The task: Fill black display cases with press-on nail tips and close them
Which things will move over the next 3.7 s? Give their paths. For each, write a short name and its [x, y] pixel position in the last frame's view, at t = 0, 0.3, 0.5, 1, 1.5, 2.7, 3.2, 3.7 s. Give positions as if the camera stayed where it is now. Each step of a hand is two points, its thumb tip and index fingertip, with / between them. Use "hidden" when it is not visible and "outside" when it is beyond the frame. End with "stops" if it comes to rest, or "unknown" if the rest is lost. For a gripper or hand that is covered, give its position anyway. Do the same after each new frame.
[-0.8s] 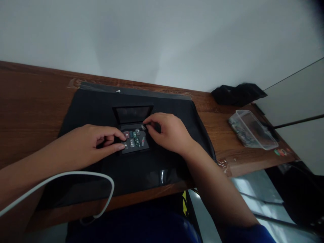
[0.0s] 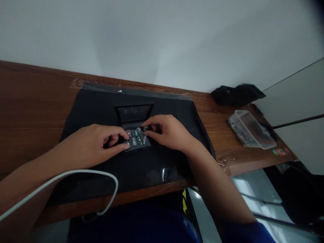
left hand: [126, 146]/[124, 141] [126, 146]/[124, 141] [127, 146]/[123, 141] [126, 145]/[124, 142] [126, 146]/[123, 142] [130, 144]/[126, 141] [129, 142]/[126, 138] [127, 132]/[125, 132]
right hand: [147, 131]/[141, 128] [145, 138]/[147, 136] [144, 141]/[146, 139] [145, 140]/[141, 140] [145, 142]/[140, 134] [238, 135]/[244, 136] unknown

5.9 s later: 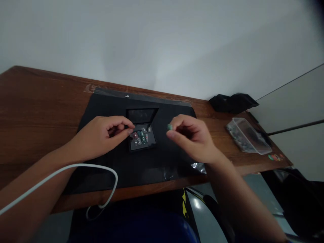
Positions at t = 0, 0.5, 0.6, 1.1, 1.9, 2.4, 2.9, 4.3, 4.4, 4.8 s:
green nail tip: [170, 127] [140, 135] [141, 133] [144, 135] hidden hidden [130, 118] [158, 129] [155, 133] [150, 137]
left hand: [132, 131]/[131, 131] [140, 138]/[149, 134] [141, 137]/[148, 134] [140, 136]/[140, 137] unknown
right hand: [162, 138]/[175, 137] [135, 149]/[148, 143] [136, 147]/[147, 141] [139, 148]/[149, 141] [282, 118]/[288, 133] [255, 138]/[259, 141] [236, 125]/[237, 127] [151, 134]/[157, 129] [149, 137]/[154, 132] [147, 143]/[149, 137]

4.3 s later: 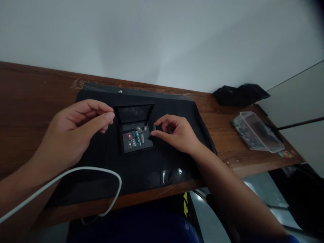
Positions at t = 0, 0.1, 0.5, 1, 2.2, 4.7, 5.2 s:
black display case with nail tips: [135, 130] [135, 130] [135, 130] [136, 129] [138, 140] [306, 152] [298, 143]
green nail tip: [154, 128] [151, 133] [146, 137] [147, 137] hidden hidden hidden
right hand: [146, 135]/[154, 128] [144, 138]/[151, 131] [143, 144]/[146, 136] [148, 130]/[154, 124] [146, 134]/[148, 125] [268, 145]/[294, 156] unknown

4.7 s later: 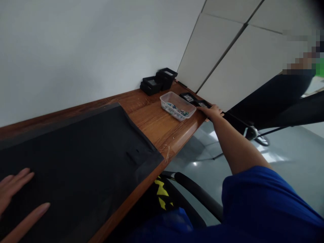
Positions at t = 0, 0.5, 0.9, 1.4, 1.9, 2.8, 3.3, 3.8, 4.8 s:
empty black display case: [151, 82] [151, 82] [151, 82] [151, 82] [151, 82] [151, 83] [134, 85] [41, 162] [42, 174]

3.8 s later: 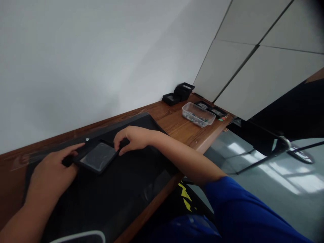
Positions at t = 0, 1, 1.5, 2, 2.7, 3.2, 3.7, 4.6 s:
empty black display case: [97, 156] [106, 160] [101, 157] [99, 161] [103, 156] [114, 143] [109, 142] [120, 157]
right hand: [118, 154]/[117, 154] [114, 170]/[99, 145] [113, 178]/[99, 135] [117, 181]/[103, 133] [115, 177]/[111, 139] [111, 175]/[114, 132] [107, 167]/[109, 132] [123, 191]/[113, 143]

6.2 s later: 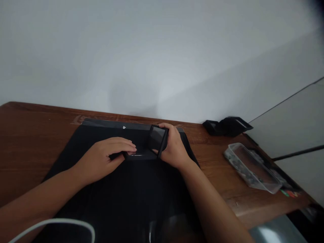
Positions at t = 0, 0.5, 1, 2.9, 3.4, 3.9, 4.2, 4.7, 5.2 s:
empty black display case: [149, 146] [147, 148] [150, 155] [146, 158] stops
small translucent nail tip: hidden hidden hidden hidden hidden hidden [241, 140] [139, 153] [139, 148]
left hand: [123, 151]/[135, 152] [125, 161]/[138, 157] [134, 179]/[142, 168] [124, 141]/[106, 152] [125, 141]/[107, 152] [126, 143]/[109, 153] [127, 144]/[109, 154] [136, 156]/[138, 142] [138, 149]/[143, 143]
right hand: [155, 148]/[158, 127] [157, 145]/[153, 127] [164, 134]/[163, 128] unknown

